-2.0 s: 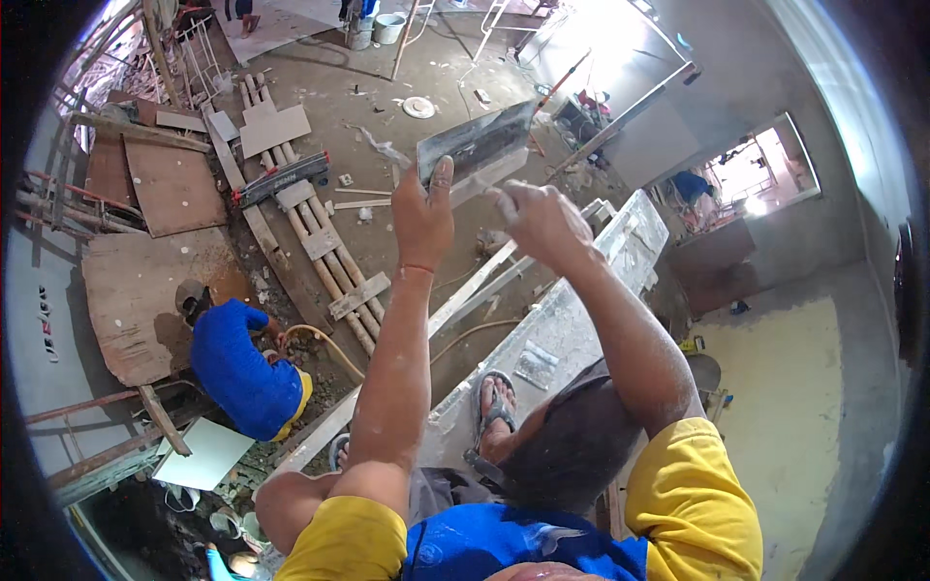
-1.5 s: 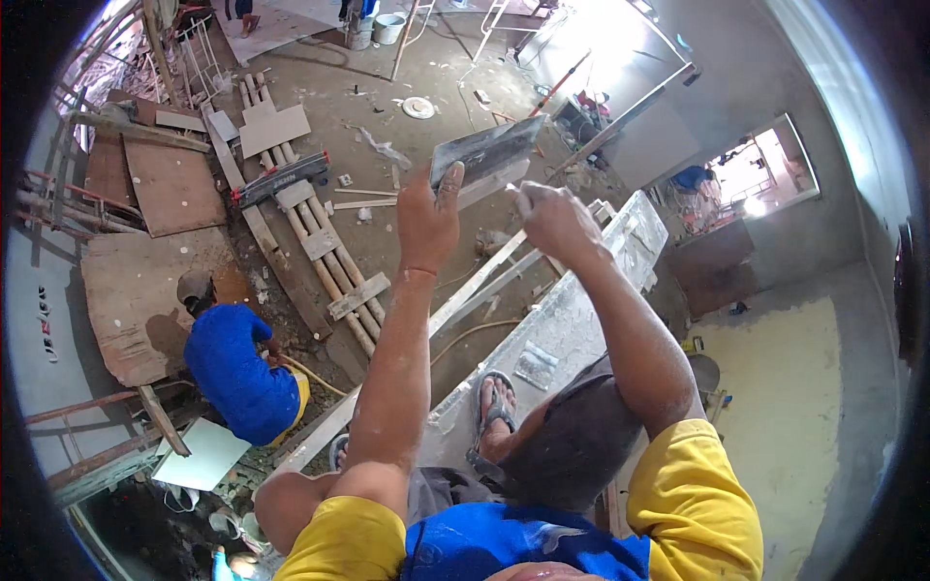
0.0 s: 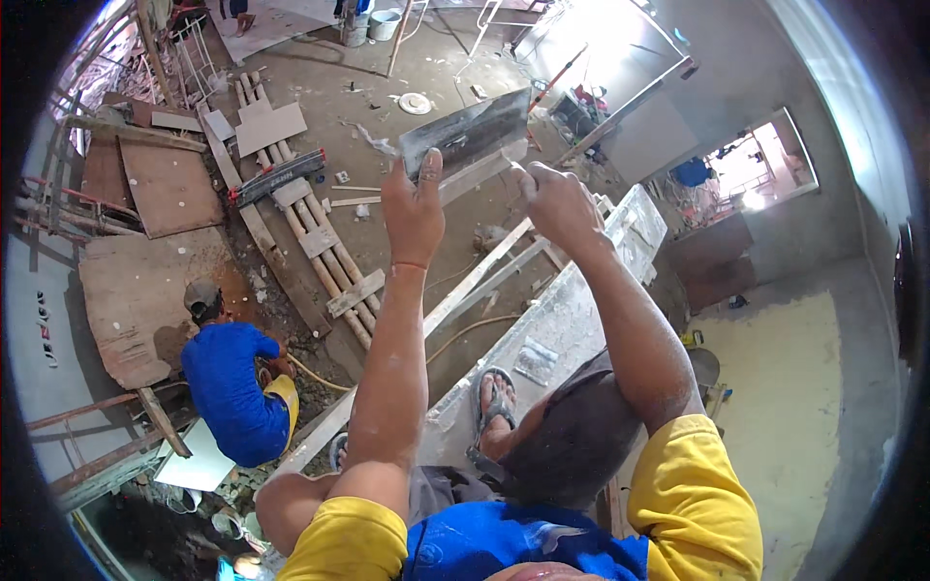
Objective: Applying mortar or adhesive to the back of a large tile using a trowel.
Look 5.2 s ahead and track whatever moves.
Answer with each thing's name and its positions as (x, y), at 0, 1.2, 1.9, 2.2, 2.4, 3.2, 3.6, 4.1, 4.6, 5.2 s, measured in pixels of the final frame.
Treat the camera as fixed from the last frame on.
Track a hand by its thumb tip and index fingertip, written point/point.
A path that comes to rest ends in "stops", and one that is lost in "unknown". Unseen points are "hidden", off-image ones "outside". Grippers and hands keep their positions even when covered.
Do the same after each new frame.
rectangular steel plastering trowel: (466, 141) (470, 139) (467, 137) (472, 140) (475, 143) (478, 145) (478, 147) (472, 146) (517, 132) (605, 166)
red-handled scraper knife: (519, 171) (478, 209) (473, 203) (479, 203) (487, 201) (491, 201) (514, 188) (504, 192) (566, 189) hidden
left hand: (436, 147)/(430, 148) (442, 150)/(436, 148) (436, 149)/(431, 149) (443, 150)/(438, 151) (447, 151)/(440, 150) (450, 152)/(443, 148) (450, 152)/(441, 147) (443, 150)/(437, 149) (487, 139)/(476, 128) (573, 178)/(553, 157)
right hand: (516, 173)/(526, 185) (473, 206)/(478, 205) (478, 204)/(482, 205) (479, 203)/(483, 202) (480, 196)/(487, 202) (485, 188)/(494, 196) (501, 185)/(516, 196) (505, 181)/(512, 190) (564, 176)/(574, 185) (538, 195)/(539, 169)

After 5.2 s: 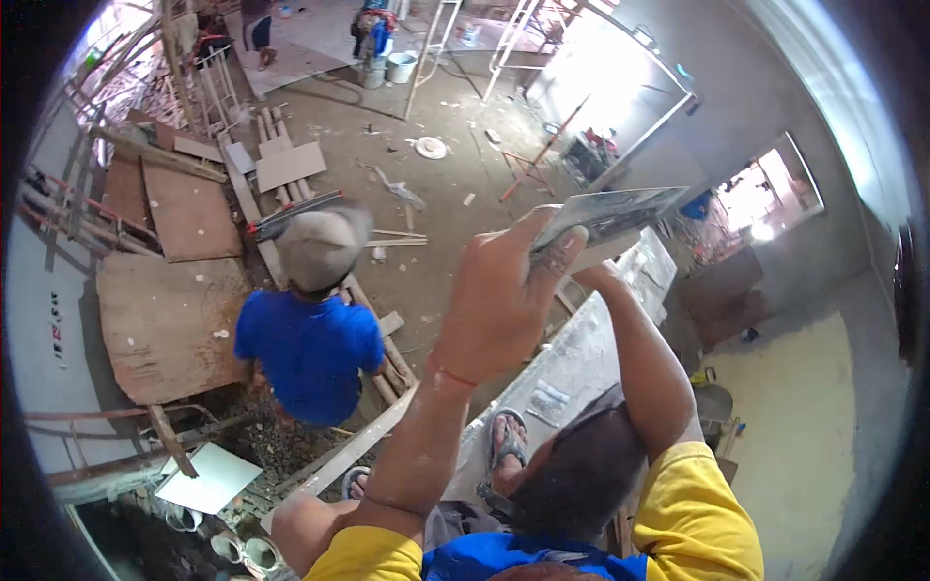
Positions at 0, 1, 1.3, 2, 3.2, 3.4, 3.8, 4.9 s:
rectangular steel plastering trowel: (607, 222) (496, 176) (505, 180) (503, 183) (484, 174) stops
red-handled scraper knife: hidden (576, 225) (574, 223) (559, 232) (543, 229) (556, 216) (524, 235) (525, 229)
left hand: (579, 235)/(562, 214) (467, 186)/(460, 171) (471, 190)/(467, 177) (476, 196)/(462, 183) (446, 184)/(442, 178) stops
right hand: (551, 243)/(551, 218) (555, 211)/(559, 172) (553, 211)/(556, 174) (542, 220)/(540, 190) (535, 217)/(526, 180) (541, 214)/(534, 176) (527, 228)/(513, 190) (521, 235)/(507, 200)

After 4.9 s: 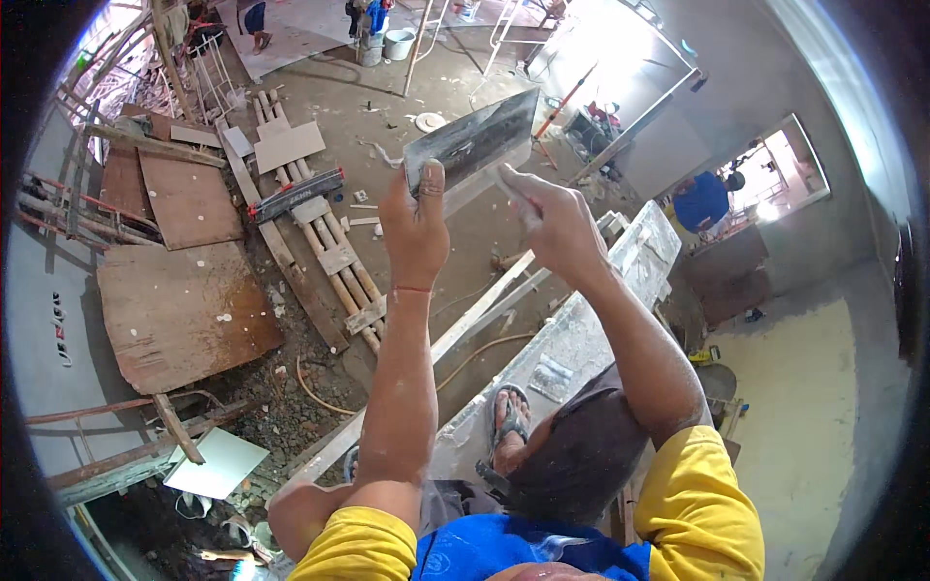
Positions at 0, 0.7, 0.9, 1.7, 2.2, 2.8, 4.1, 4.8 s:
rectangular steel plastering trowel: (472, 145) (475, 149) (473, 147) (457, 145) (454, 148) (439, 150) stops
red-handled scraper knife: (522, 199) (490, 223) (506, 213) (495, 214) (510, 203) (523, 187) (547, 173) (546, 173)
left hand: (435, 159)/(433, 154) (439, 161)/(436, 156) (438, 159)/(436, 152) (414, 157)/(418, 159) (404, 159)/(413, 161) (380, 167)/(384, 159) (377, 167)/(383, 162) (384, 165)/(392, 157)
right hand: (518, 204)/(502, 170) (499, 223)/(478, 189) (504, 219)/(487, 184) (506, 208)/(485, 171) (514, 204)/(491, 168) (526, 187)/(511, 152) (545, 171)/(536, 137) (552, 171)/(544, 132)

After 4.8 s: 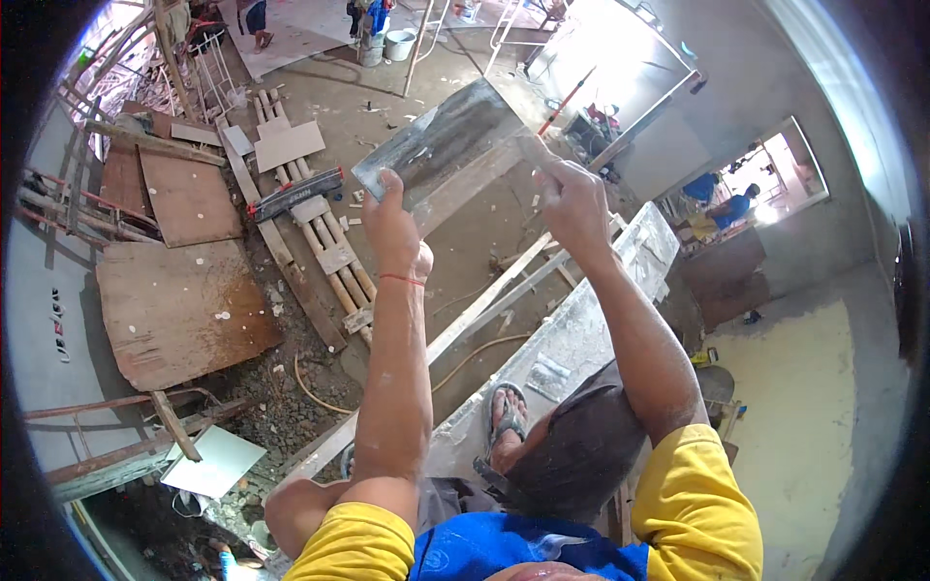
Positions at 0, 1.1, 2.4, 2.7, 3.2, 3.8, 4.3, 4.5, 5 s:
rectangular steel plastering trowel: (442, 153) (486, 153) (485, 186) stops
red-handled scraper knife: (545, 171) (572, 218) (525, 198) (531, 193) (507, 208) (506, 212) (537, 187) (516, 197) (523, 196)
left hand: (385, 162)/(392, 154) (466, 177)/(419, 154) (466, 222)/(464, 198) stops
right hand: (551, 169)/(543, 131) (563, 145)/(567, 159) (515, 198)/(528, 188) (515, 195)/(524, 186) (504, 204)/(513, 193) (509, 201)/(518, 192) (520, 191)/(530, 182) (513, 194)/(524, 187) (518, 191)/(527, 179)

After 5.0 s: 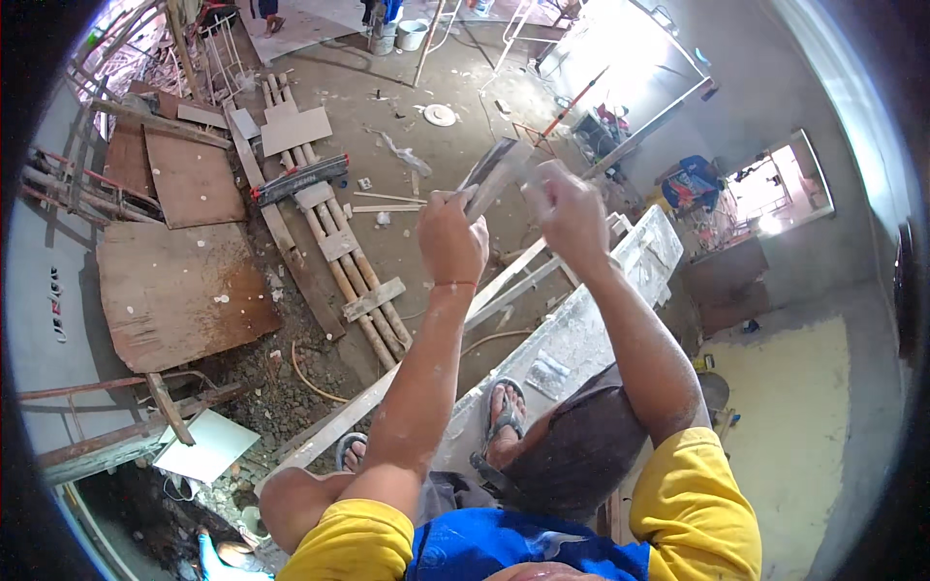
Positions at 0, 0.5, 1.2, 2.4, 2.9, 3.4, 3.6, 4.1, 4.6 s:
red-handled scraper knife: (536, 189) (537, 184) (546, 182) (554, 177) (524, 188) (522, 191) (556, 174) (523, 196) (532, 187)

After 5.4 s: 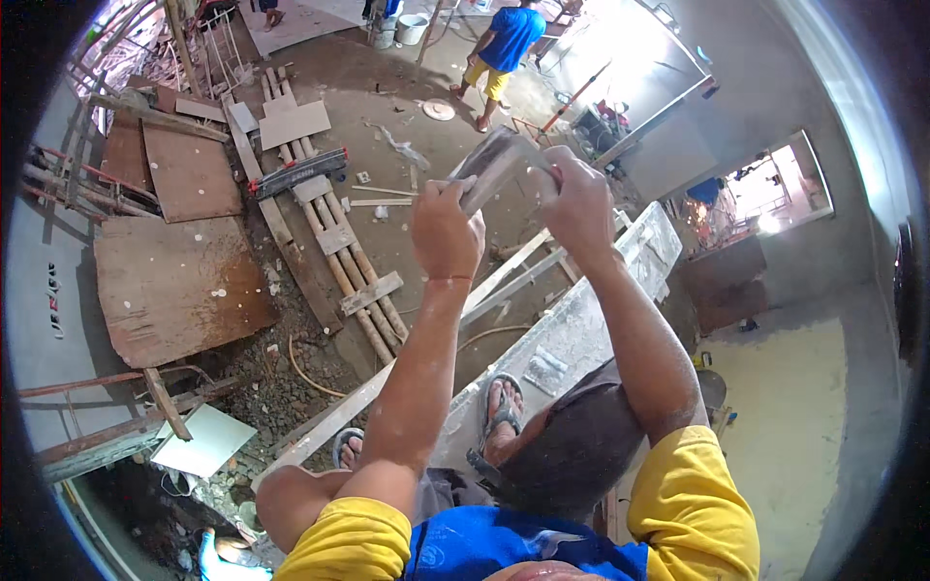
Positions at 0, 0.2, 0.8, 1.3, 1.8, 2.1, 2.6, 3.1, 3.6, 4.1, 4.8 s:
rectangular steel plastering trowel: (487, 168) (493, 169) (487, 182) (517, 168) (511, 176) (504, 176) (489, 179) (476, 172) (471, 169) (494, 174) (495, 173)
red-handled scraper knife: (551, 171) (531, 188) (527, 182) (563, 204) (567, 217) (566, 214) (519, 194) (552, 179) (536, 180) (524, 193) (523, 193)
left hand: (473, 205)/(467, 179) (474, 205)/(469, 182) (472, 207)/(467, 186) (523, 211)/(497, 188) (465, 178)/(477, 175) (462, 183)/(476, 179) (446, 191)/(454, 187) (434, 179)/(435, 172) (430, 182)/(435, 179) (449, 197)/(461, 194) (458, 196)/(471, 194)
right hand: (531, 174)/(537, 164) (526, 178)/(529, 164) (527, 178)/(536, 171) (535, 162)/(548, 181) (566, 149)/(568, 164) (559, 148)/(562, 165) (521, 181)/(526, 180) (540, 172)/(545, 174) (532, 171)/(541, 172) (519, 180)/(525, 177) (519, 180)/(526, 180)

